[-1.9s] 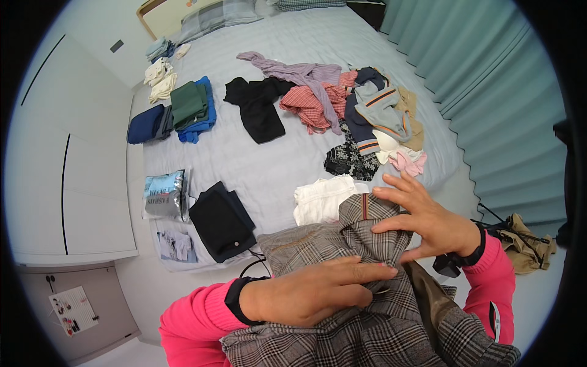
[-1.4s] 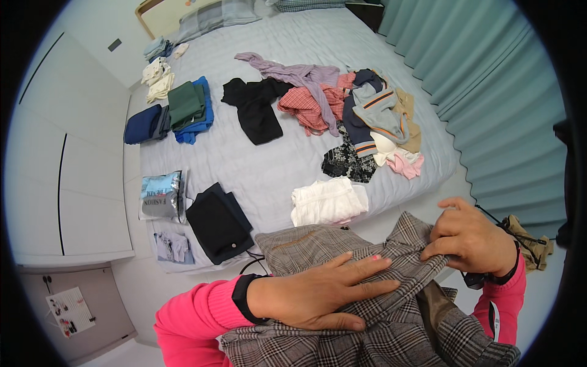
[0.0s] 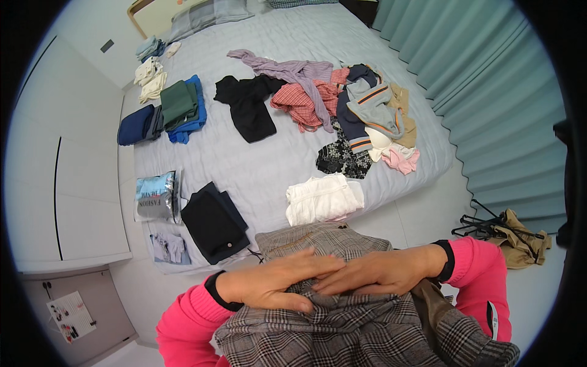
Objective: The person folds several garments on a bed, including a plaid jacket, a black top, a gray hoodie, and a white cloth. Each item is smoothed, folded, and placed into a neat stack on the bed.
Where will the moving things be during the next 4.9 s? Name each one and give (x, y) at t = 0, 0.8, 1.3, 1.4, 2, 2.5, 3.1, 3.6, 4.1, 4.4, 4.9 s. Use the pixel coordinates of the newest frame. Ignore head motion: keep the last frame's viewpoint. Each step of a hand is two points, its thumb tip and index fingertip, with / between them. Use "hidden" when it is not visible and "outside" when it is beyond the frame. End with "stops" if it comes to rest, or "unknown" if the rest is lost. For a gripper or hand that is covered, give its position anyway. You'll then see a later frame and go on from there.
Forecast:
gray-brown plaid jacket: (349, 303) (314, 242) (308, 223) (308, 218) (316, 210) (323, 252) (312, 265) (316, 272) (311, 251) (305, 235) (310, 242)
left hand: (302, 313)/(334, 261) (262, 238)/(287, 235) (267, 253)/(287, 239) (258, 241)/(280, 223) (253, 252)/(287, 237) (273, 271)/(303, 259) (216, 283)/(243, 275) (276, 279)/(289, 265) (263, 268)/(269, 255) (268, 253)/(275, 240) (273, 252)/(292, 243)
right hand: (358, 298)/(326, 293) (391, 213)/(356, 229) (377, 225)/(360, 215) (378, 203)/(363, 192) (383, 205)/(370, 190) (302, 252)/(285, 245) (318, 270)/(305, 267) (319, 258)/(305, 259) (373, 261)/(356, 255) (363, 240)/(343, 236) (348, 229)/(348, 218)

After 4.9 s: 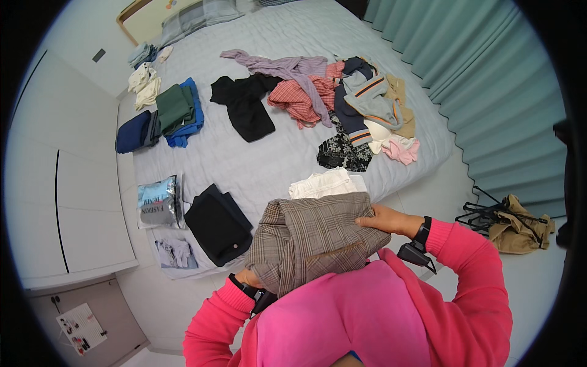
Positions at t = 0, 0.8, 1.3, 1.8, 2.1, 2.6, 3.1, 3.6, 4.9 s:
gray-brown plaid jacket: (316, 239) (306, 238) (319, 190) (308, 183) (305, 187) (255, 169) (253, 160) stops
left hand: (281, 251)/(299, 241) (271, 220)/(289, 217) (280, 191)/(266, 176) (270, 203)/(287, 197) (271, 203)/(287, 197) (229, 181)/(235, 173) (243, 184)/(239, 186) (243, 175)/(242, 173) (286, 171)/(285, 162)
right hand: (354, 223)/(353, 212) (324, 249)/(312, 223) (343, 177)/(331, 179) (329, 155)/(322, 166) (326, 161)/(318, 173) (270, 141)/(269, 148) (256, 188)/(259, 164) (270, 161)/(263, 157) (266, 153)/(263, 140)

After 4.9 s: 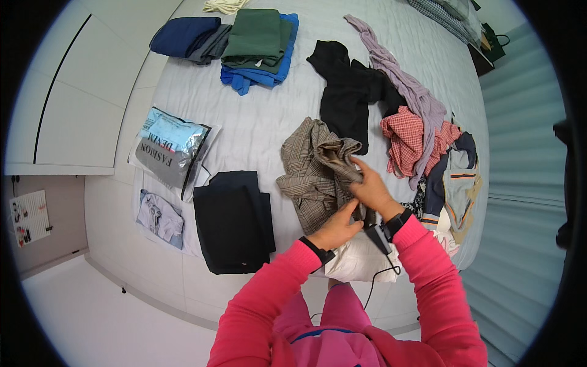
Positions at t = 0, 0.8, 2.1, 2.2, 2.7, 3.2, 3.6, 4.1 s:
gray-brown plaid jacket: (319, 174) (336, 189) (334, 193) (335, 194) (343, 193) (348, 189) stops
left hand: (356, 220)/(359, 206) (277, 189)/(278, 180) (291, 202)/(279, 194) (291, 203)/(279, 194) (353, 210)/(358, 189) (345, 192)/(347, 179) (356, 202)/(360, 190) (361, 207)/(364, 202)
right hand: (349, 185)/(351, 163) (402, 189)/(398, 179) (380, 199)/(377, 187) (370, 209)/(375, 187) (373, 204)/(376, 195) (370, 202)/(372, 196) (377, 204)/(382, 198) (385, 196)/(382, 185)

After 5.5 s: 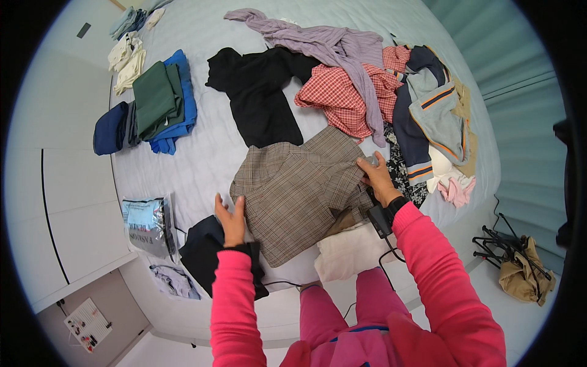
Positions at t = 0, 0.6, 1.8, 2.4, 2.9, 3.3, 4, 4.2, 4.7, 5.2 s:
gray-brown plaid jacket: (298, 193) (301, 193) (278, 200) (297, 190) (299, 189) (278, 199) (266, 205) (254, 209) (216, 235) (223, 228)
left hand: (241, 199)/(219, 194) (258, 191)/(237, 180) (256, 223)/(243, 216) (307, 206)/(303, 187) (307, 189)/(302, 163) (257, 232)/(240, 217) (268, 249)/(252, 230) (282, 253)/(244, 220) (160, 282)/(155, 272) (167, 273)/(152, 274)
right hand: (357, 162)/(373, 155) (320, 171)/(323, 152) (274, 212)/(273, 189) (312, 187)/(319, 176) (312, 197)/(322, 165) (270, 251)/(259, 214) (301, 193)/(311, 176) (267, 225)/(267, 208) (237, 250)/(233, 233) (231, 191)/(254, 180)

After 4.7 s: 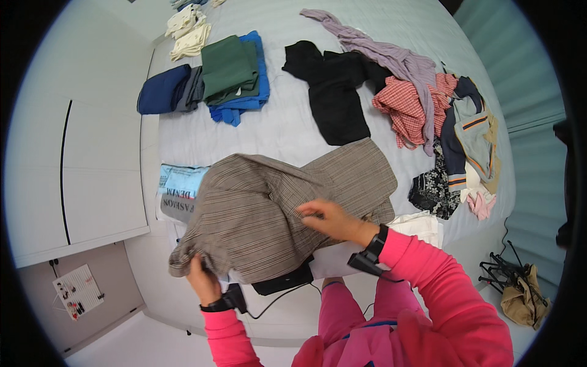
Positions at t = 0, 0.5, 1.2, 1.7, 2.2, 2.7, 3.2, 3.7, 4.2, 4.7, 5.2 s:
gray-brown plaid jacket: (280, 209) (277, 207) (264, 205) (262, 206) (261, 228) (271, 219) (281, 209) (275, 217) (276, 213) (270, 217) (268, 216)
left hand: (198, 254)/(193, 243) (195, 249)/(177, 248) (281, 260)/(278, 239) (281, 260)/(278, 240) (202, 226)/(218, 217) (227, 195)/(232, 199) (229, 189)/(231, 191) (281, 198)/(282, 202) (297, 225)/(304, 223) (233, 203)/(223, 180) (222, 191)/(219, 188)
right hand: (304, 225)/(300, 208) (300, 170)/(314, 166) (297, 149)/(311, 158) (282, 127)/(288, 135) (285, 249)/(267, 248) (305, 209)/(298, 201) (326, 178)/(322, 165) (298, 193)/(300, 185) (315, 231)/(315, 215) (316, 204)/(307, 191) (325, 167)/(314, 160)

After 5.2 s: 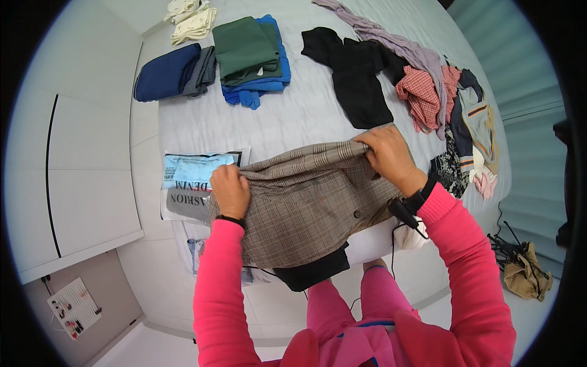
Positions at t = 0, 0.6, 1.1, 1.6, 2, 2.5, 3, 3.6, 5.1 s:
gray-brown plaid jacket: (307, 202) (312, 201) (313, 201) (311, 199) (312, 203) (308, 203) (297, 205) (294, 208) (366, 165)
left hand: (246, 179)/(243, 176) (239, 177)/(257, 178) (230, 178)/(235, 177) (241, 176)/(226, 167) (302, 235)/(312, 218) (298, 244)/(302, 230) (288, 227)/(289, 220) (250, 252)/(256, 243) (341, 198)/(318, 184)
right hand: (369, 146)/(360, 139) (357, 239)/(341, 231) (334, 250)/(321, 234) (311, 263)/(299, 244) (330, 284)/(314, 252) (329, 231)/(320, 221) (296, 234)/(287, 216) (293, 231)/(283, 209) (386, 184)/(359, 185)

